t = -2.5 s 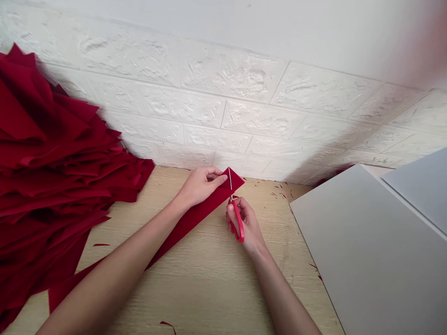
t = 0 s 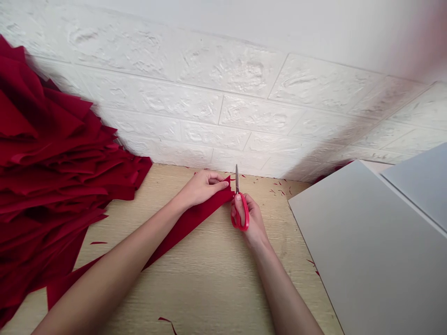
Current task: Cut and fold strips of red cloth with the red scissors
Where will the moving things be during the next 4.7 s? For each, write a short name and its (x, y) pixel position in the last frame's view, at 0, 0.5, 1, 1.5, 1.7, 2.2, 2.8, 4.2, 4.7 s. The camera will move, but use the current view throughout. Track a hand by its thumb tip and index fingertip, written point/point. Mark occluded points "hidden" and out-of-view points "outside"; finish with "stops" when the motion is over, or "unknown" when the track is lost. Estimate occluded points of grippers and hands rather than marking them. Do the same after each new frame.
red-handled scissors: (239, 199) (237, 204) (234, 204) (233, 205) (233, 205) (232, 206) (236, 204) (262, 199) (263, 200)
long red cloth strip: (177, 231) (177, 228) (175, 229) (175, 229) (175, 229) (175, 228) (174, 229) (169, 244) (188, 241)
left hand: (230, 183)/(229, 190) (230, 174)/(228, 181) (227, 172)/(225, 178) (225, 173)/(225, 178) (224, 174)/(225, 178) (224, 173)/(223, 178) (224, 170)/(223, 175) (246, 173)/(242, 179) (246, 166)/(244, 172)
right hand: (236, 192)/(236, 205) (232, 200)/(235, 207) (229, 201)/(233, 209) (227, 202)/(231, 210) (227, 201)/(231, 209) (225, 201)/(232, 210) (230, 201)/(233, 209) (241, 199)/(250, 200) (242, 202)/(257, 201)

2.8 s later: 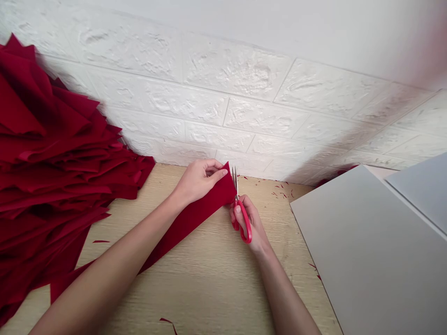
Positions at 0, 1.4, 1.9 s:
red-handled scissors: (240, 207) (266, 202) (267, 203)
long red cloth strip: (177, 230) (173, 245) (192, 243)
left hand: (228, 172)/(227, 177) (251, 175)/(246, 181) (251, 168)/(248, 175)
right hand: (234, 203)/(236, 211) (245, 201)/(253, 203) (246, 204)/(260, 204)

